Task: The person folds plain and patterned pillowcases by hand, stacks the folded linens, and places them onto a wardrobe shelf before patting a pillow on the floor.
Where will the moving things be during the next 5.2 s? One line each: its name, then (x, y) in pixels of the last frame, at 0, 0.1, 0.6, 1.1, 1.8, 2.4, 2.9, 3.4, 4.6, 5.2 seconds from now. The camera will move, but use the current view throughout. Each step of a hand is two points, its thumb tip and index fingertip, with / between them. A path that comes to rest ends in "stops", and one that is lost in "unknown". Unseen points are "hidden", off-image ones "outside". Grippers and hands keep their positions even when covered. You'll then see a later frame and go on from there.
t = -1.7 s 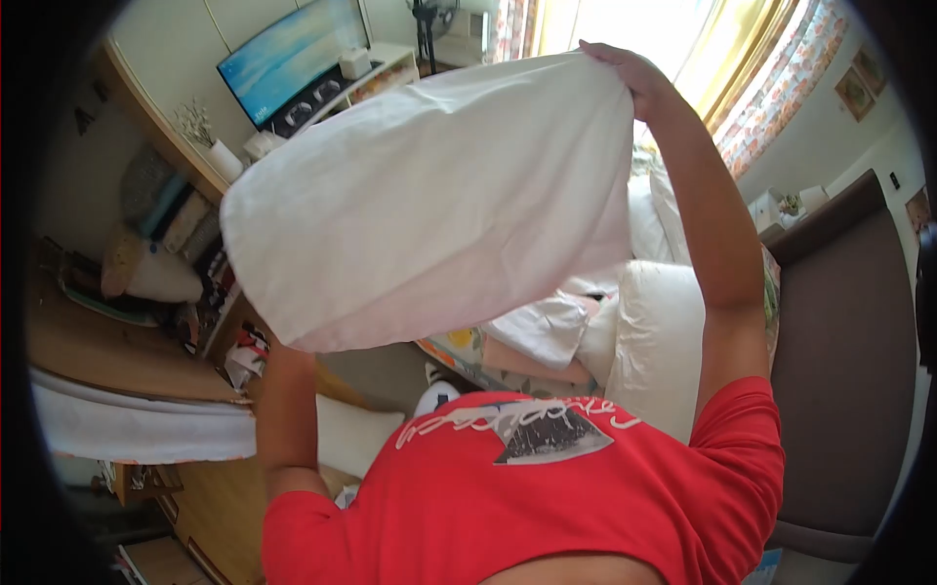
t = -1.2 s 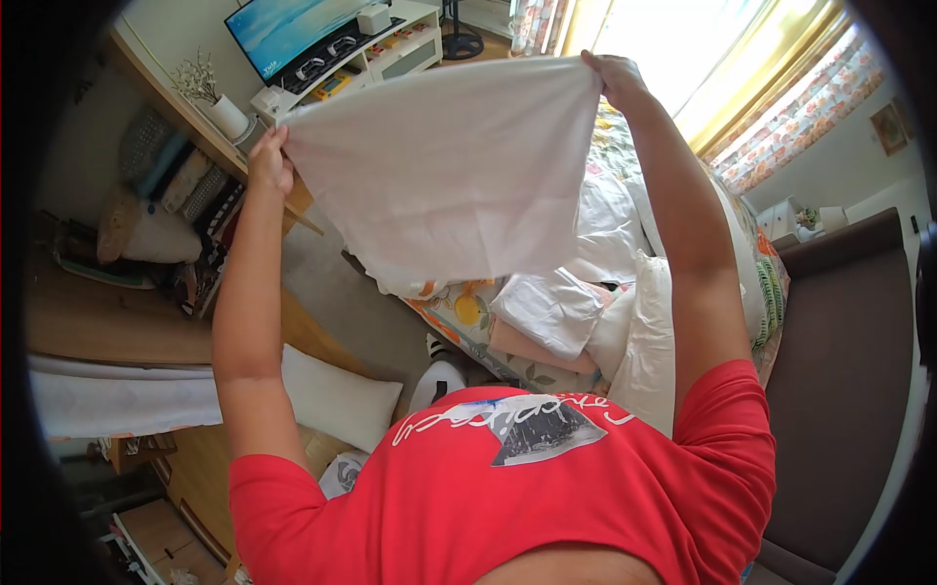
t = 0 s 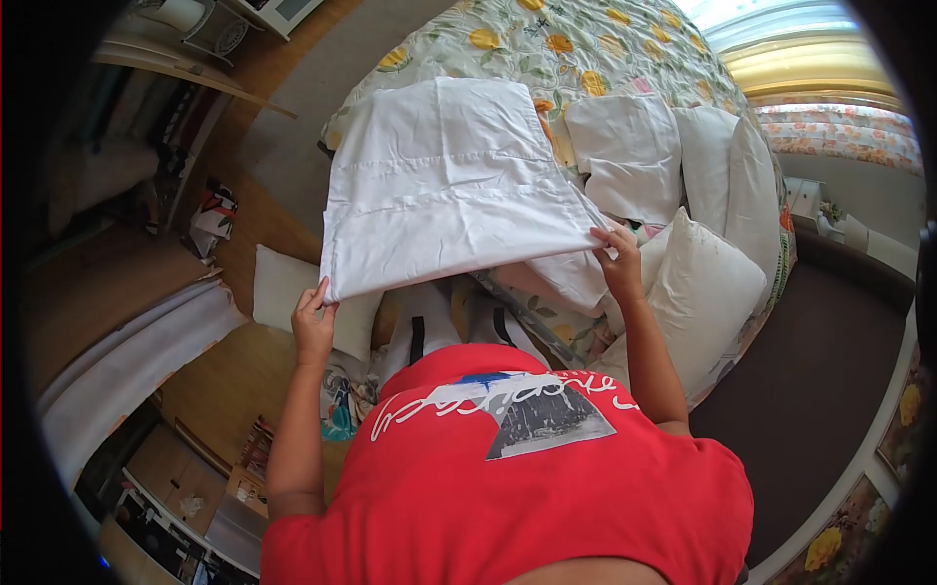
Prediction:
white satin pillowcase: (447, 187) (446, 187) (439, 174) (450, 194) (427, 144) (450, 145) (486, 26) (428, 136) (439, 151) hidden
stack of folded white pillowcases: (571, 278) (571, 278) (571, 278) (571, 278) (571, 278) (571, 278) (571, 278) (571, 278) (586, 248) (409, 150)
left hand: (331, 301)/(327, 272) (330, 299)/(329, 269) (296, 252)/(299, 224) (334, 326)/(345, 300) (331, 135)/(326, 124) (430, 104)/(435, 90) (411, 1)/outside (367, 163)/(361, 135) (561, 237)/(552, 238) (375, 160)/(348, 154)
right hand: (599, 245)/(596, 224) (598, 244)/(594, 225) (604, 203)/(598, 186) (587, 274)/(585, 263) (529, 87)/(542, 88) (452, 191)/(447, 194) (562, 41)/(552, 35) (474, 173)/(466, 186) (611, 269)/(586, 265) (462, 162)/(480, 160)

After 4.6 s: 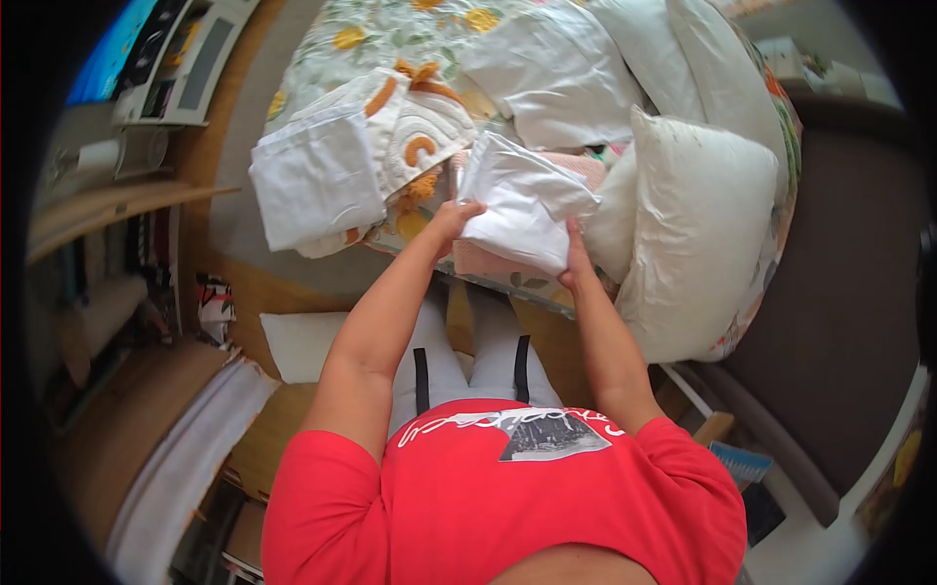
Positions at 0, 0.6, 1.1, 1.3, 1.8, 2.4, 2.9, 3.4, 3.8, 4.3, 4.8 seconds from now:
stack of folded white pillowcases: (523, 202) (305, 185) (277, 194) (224, 212) (138, 312) (194, 304) (184, 295) (204, 279) (174, 300) stops
off-white pillowcase: hidden hidden (213, 327) (213, 327) (213, 327) (213, 327) (213, 327) (190, 326) (163, 350) (191, 340) (176, 344)
white cotton pillowcase: hidden hidden hidden hidden hidden (177, 331) (177, 331) (180, 331) (147, 362) (160, 350) (160, 350)
left hand: (487, 202)/(485, 206) (279, 211)/(261, 215) (259, 230)/(279, 230) (207, 255)/(233, 230) (162, 353)/(169, 350) (195, 317)/(194, 317) (203, 300)/(210, 322) (194, 329)/(194, 326) (173, 364)/(173, 364) (193, 359)/(192, 363) (180, 341)/(172, 339)
right hand: (572, 213)/(548, 217) (352, 173)/(377, 159) (298, 183)/(314, 194) (214, 194)/(234, 189) (139, 311)/(143, 302) (190, 299)/(194, 293) (176, 293)/(181, 286) (208, 277)/(203, 265) (171, 349)/(163, 357) (191, 316)/(189, 316) (172, 330)/(170, 330)

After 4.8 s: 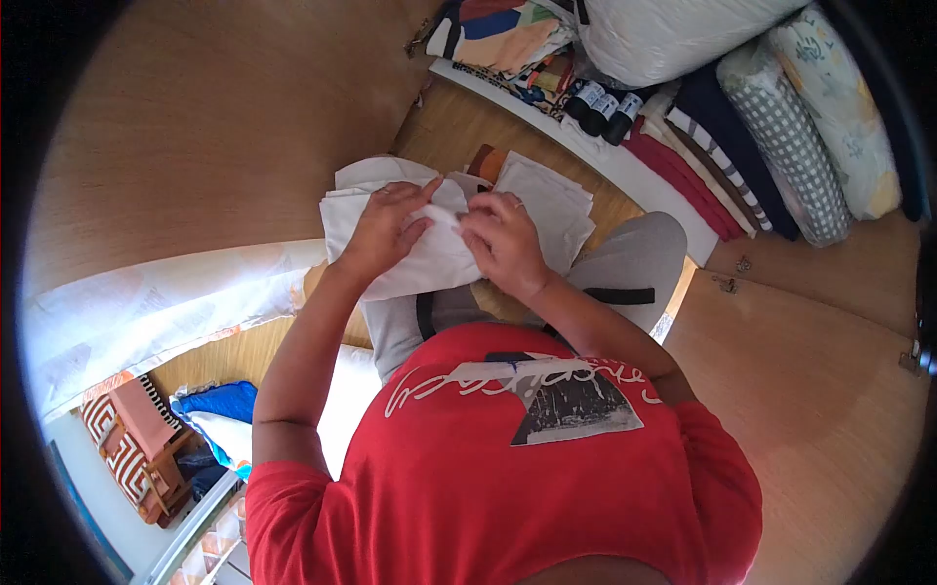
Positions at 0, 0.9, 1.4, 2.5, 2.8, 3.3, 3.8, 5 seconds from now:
off-white pillowcase: (417, 246) (411, 224) (391, 233) (691, 86) (799, 177) (673, 110) (590, 121) hidden
left hand: (420, 216)/(439, 178) (399, 303)/(399, 271) (362, 244)/(342, 195) outside outside outside unknown
right hand: (471, 222)/(474, 215) (412, 306)/(400, 301) (431, 213)/(423, 202) unknown

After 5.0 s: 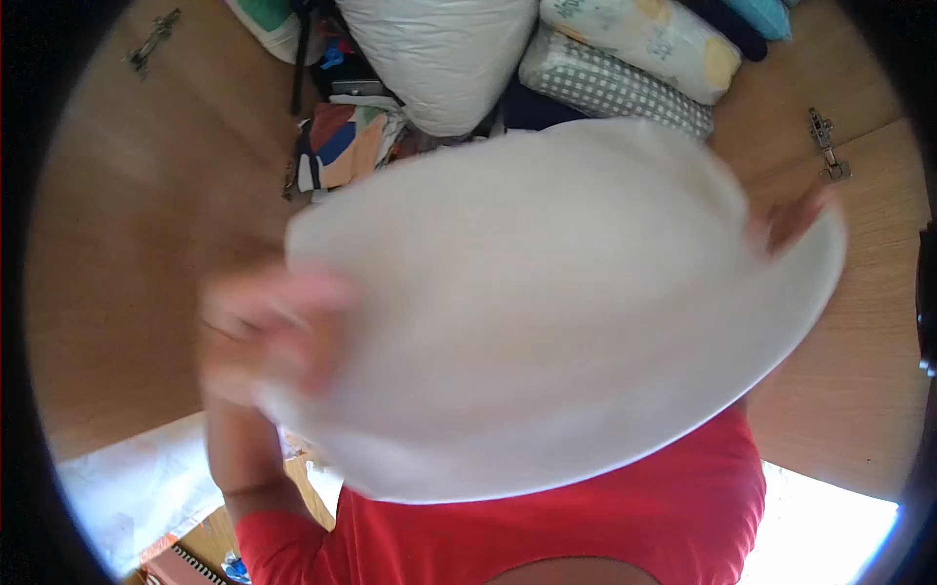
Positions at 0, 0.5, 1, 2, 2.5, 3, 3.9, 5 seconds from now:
white satin pillowcase: hidden hidden hidden hidden hidden hidden (444, 286) (550, 147)
stack of folded white pillowcases: (463, 244) (463, 244) (463, 244) (463, 244) (463, 244) (446, 278) (469, 280) (495, 266)
off-white pillowcase: (534, 314) (516, 310) (533, 251) (542, 290) (537, 307) (529, 323) (491, 313) (491, 313)
left hand: (292, 355)/(342, 266) (462, 294)/(446, 292) (410, 167)/(409, 146) (367, 318)/(384, 300) (377, 290)/(381, 282) (420, 299)/(388, 297) (463, 307)/(453, 287) (483, 284)/(476, 268)
right hand: (819, 205)/(795, 165) (588, 309)/(576, 322) (685, 204)/(684, 197) (702, 330)/(710, 311) (680, 310)/(681, 307) (586, 309)/(572, 309) (449, 247)/(444, 230) (531, 167)/(533, 151)

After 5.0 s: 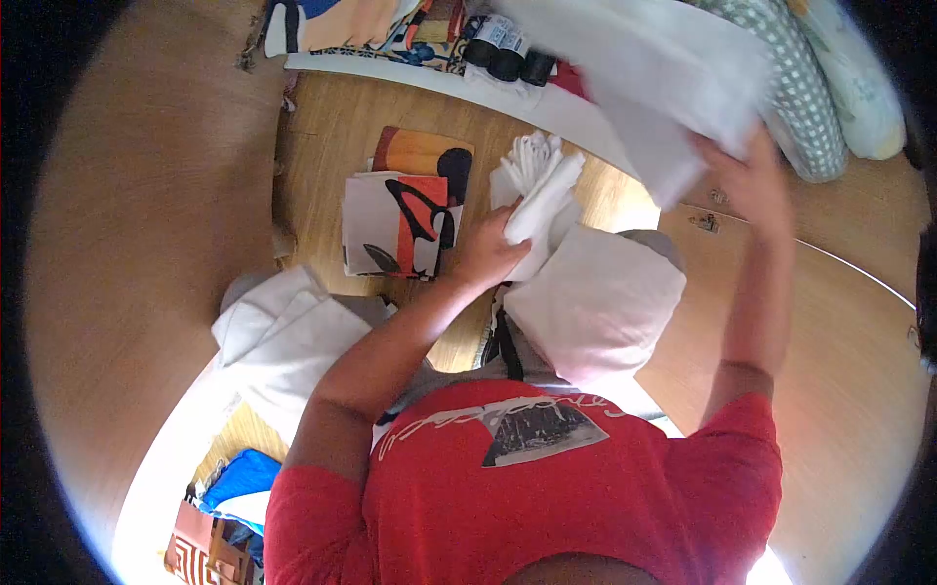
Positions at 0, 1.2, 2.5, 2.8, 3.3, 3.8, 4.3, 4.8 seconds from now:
white satin pillowcase: (666, 80) (622, 266) stops
stack of folded white pillowcases: (536, 197) (512, 197) stops
white cotton pillowcase: (286, 339) (311, 311) (309, 87) (53, 333) hidden hidden (773, 458) outside
left hand: (529, 237)/(521, 208) (301, 411)/(318, 368) unknown

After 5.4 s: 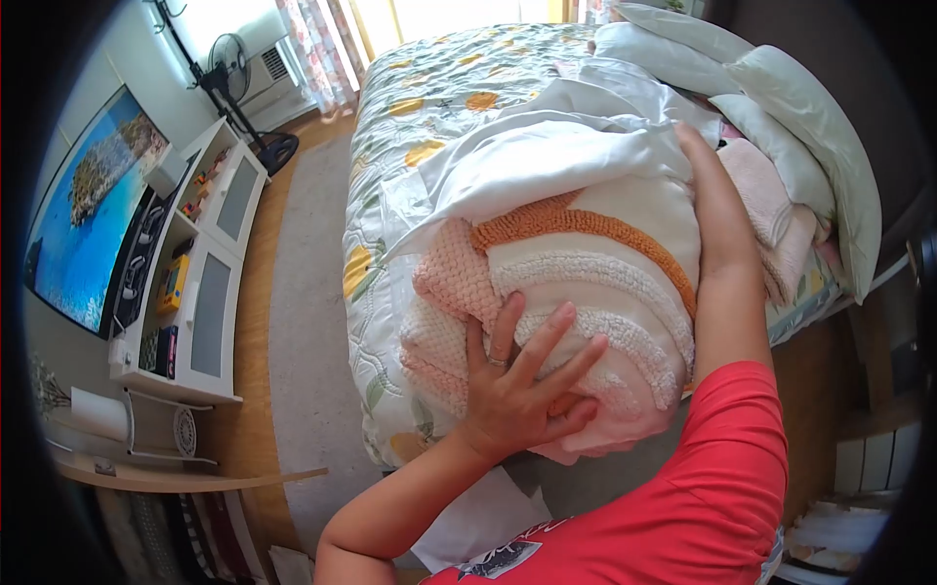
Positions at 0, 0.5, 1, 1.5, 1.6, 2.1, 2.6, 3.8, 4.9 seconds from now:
plain white pillowcase: (666, 105) (416, 412) outside outside outside outside outside outside outside

